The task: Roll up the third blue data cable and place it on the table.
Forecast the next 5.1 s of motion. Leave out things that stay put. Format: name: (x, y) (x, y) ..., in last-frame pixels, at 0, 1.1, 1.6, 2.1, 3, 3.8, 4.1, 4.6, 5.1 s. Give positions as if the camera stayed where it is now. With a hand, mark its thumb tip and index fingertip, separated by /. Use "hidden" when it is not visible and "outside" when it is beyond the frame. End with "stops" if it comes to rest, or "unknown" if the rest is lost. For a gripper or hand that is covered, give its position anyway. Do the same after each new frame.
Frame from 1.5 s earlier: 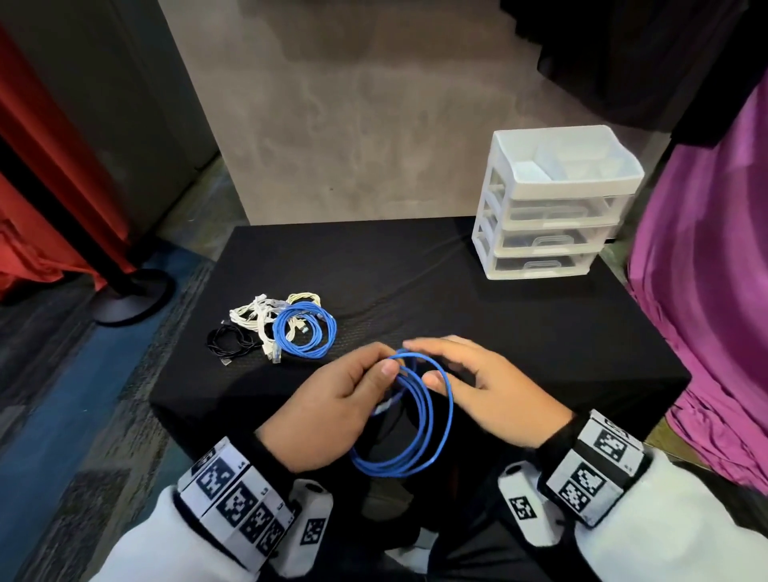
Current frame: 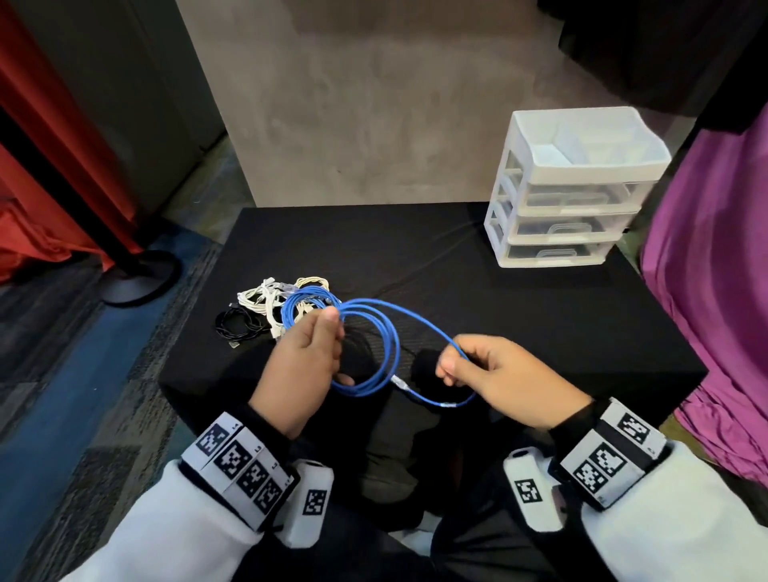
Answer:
blue data cable: (366, 348) (423, 362) (335, 336) (373, 330) (432, 402) (412, 388) (409, 380) (399, 370) (413, 356)
left hand: (331, 308)/(343, 334) (390, 329)/(401, 356) (291, 301)/(305, 322) (331, 319)/(354, 338) (411, 334)/(412, 366) (397, 342)/(396, 363) (386, 335)/(395, 353) (373, 320)/(359, 344) (379, 329)/(392, 338)
right hand: (444, 361)/(445, 379) (445, 312)/(405, 317) (492, 324)/(481, 345) (451, 322)/(442, 329) (443, 345)/(421, 313) (435, 354)/(431, 357) (409, 379)/(426, 379) (421, 351)/(414, 374) (433, 344)/(433, 356)

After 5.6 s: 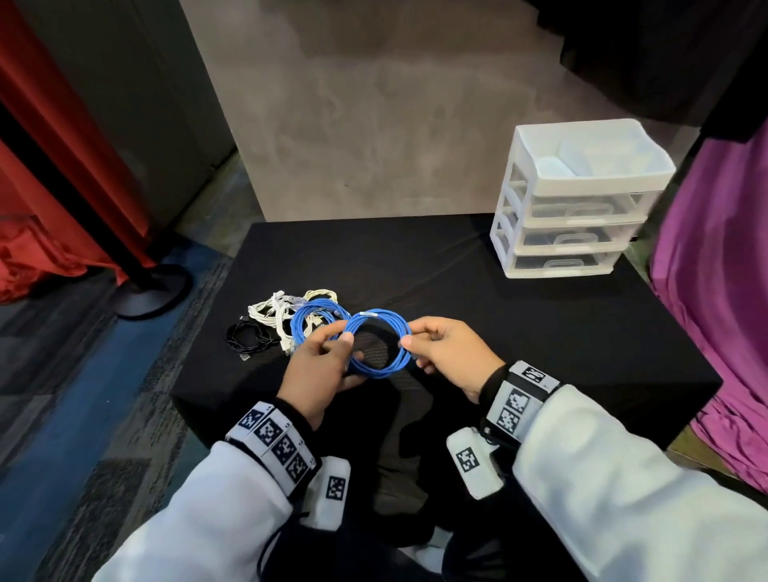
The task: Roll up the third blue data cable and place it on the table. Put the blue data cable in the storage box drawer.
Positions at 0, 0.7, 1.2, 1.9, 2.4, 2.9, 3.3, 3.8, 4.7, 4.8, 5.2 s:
blue data cable: (377, 343) (347, 329) (347, 329) (347, 329) (347, 329) (347, 329) hidden hidden (542, 269) stops
clear plastic drawer: (562, 263) (562, 263) (562, 263) (578, 269) (595, 289) (569, 282) stops
left hand: (350, 335)/(354, 326) (326, 315)/(333, 317) (504, 198)/(514, 188) (561, 212)/(564, 191) (551, 225)/(559, 207) unknown
right hand: (405, 341)/(401, 339) (426, 316)/(418, 317) (559, 271)/(563, 267) (585, 271)/(580, 273) (598, 317)/(594, 317) unknown

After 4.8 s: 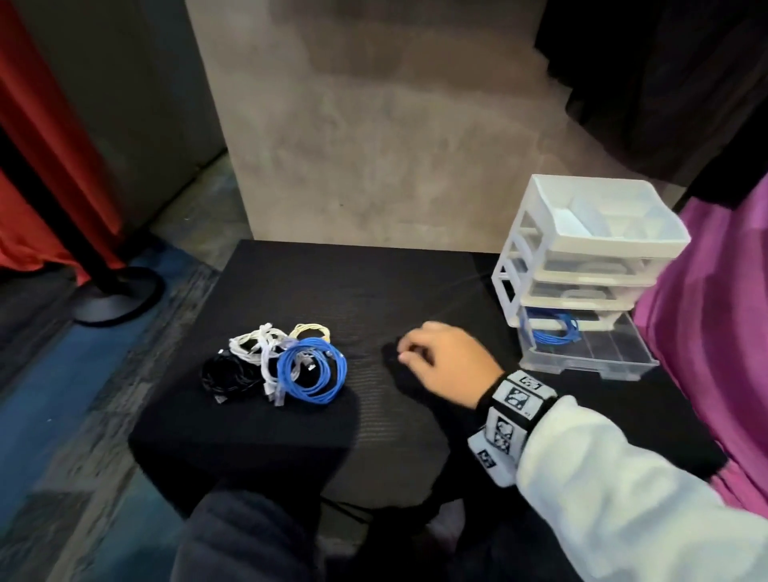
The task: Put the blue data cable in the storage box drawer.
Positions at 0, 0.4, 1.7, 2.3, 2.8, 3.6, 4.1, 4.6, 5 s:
blue data cable: (312, 371) hidden hidden (594, 330) stops
blue data cable: hidden hidden (304, 369) (304, 369) hidden hidden hidden (551, 338) (551, 338)
clear plastic drawer: (584, 348) (584, 348) (584, 348) (584, 348) (584, 348) (584, 348) (584, 348) (584, 348) (606, 345)

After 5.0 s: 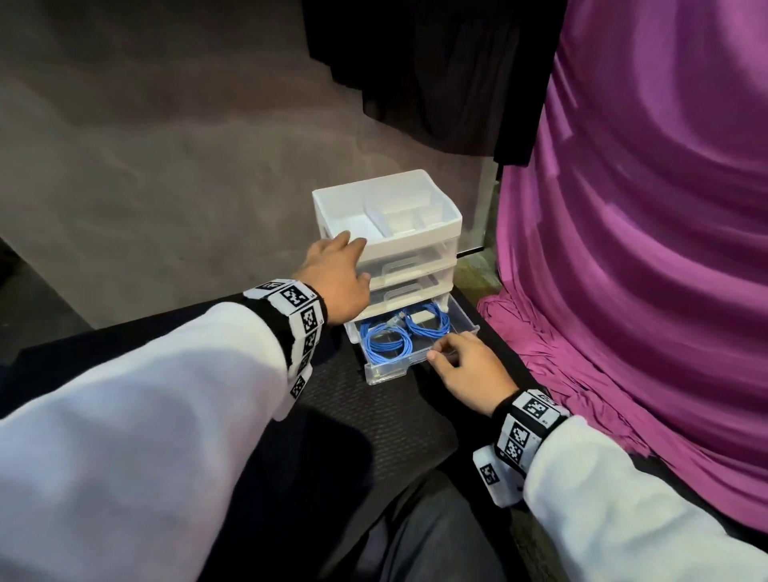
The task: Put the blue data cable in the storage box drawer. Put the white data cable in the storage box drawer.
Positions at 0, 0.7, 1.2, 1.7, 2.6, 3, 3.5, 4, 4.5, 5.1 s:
clear plastic drawer: (415, 346) (396, 319) (396, 324) (396, 328) hidden hidden hidden hidden hidden hidden
clear plastic drawer: (407, 289) (407, 289) (405, 306) (397, 331) stops
left hand: (364, 273)/(359, 237) (362, 268)/(360, 233) (354, 270)/(361, 239) (302, 310)/(315, 282) unknown
right hand: (430, 354)/(436, 358) (388, 325)/(398, 323) (399, 327)/(396, 324) (417, 369)/(411, 374) unknown

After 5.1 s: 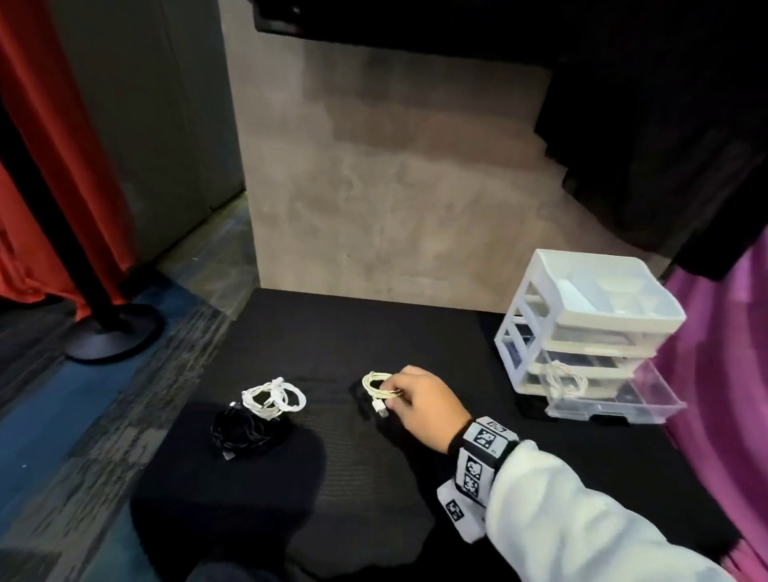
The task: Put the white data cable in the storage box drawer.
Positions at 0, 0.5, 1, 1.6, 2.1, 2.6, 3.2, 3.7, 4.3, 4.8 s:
small white data cable: (286, 396) (286, 396) (286, 396) hidden hidden hidden (563, 364) stops

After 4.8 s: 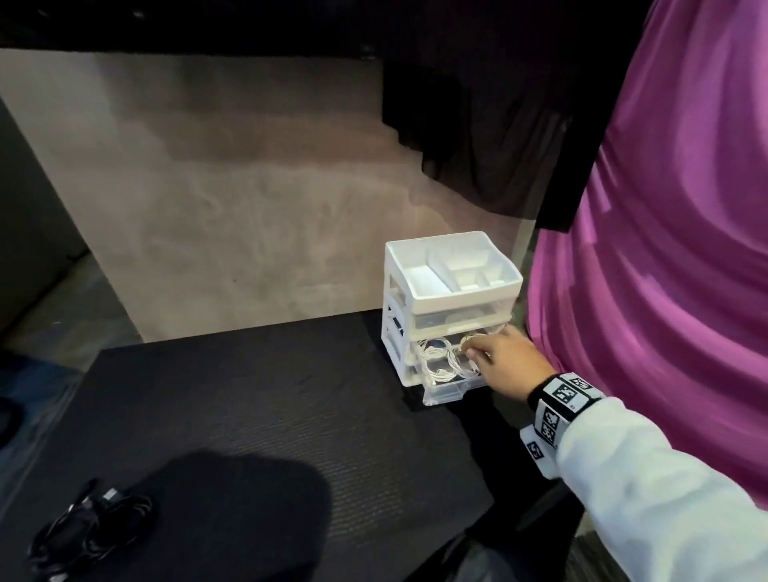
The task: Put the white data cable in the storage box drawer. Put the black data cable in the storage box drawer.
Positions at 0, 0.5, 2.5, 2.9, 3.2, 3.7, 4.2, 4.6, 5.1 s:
black data cable: (120, 520) (120, 520) (120, 520) hidden hidden hidden hidden (438, 332) (438, 332)

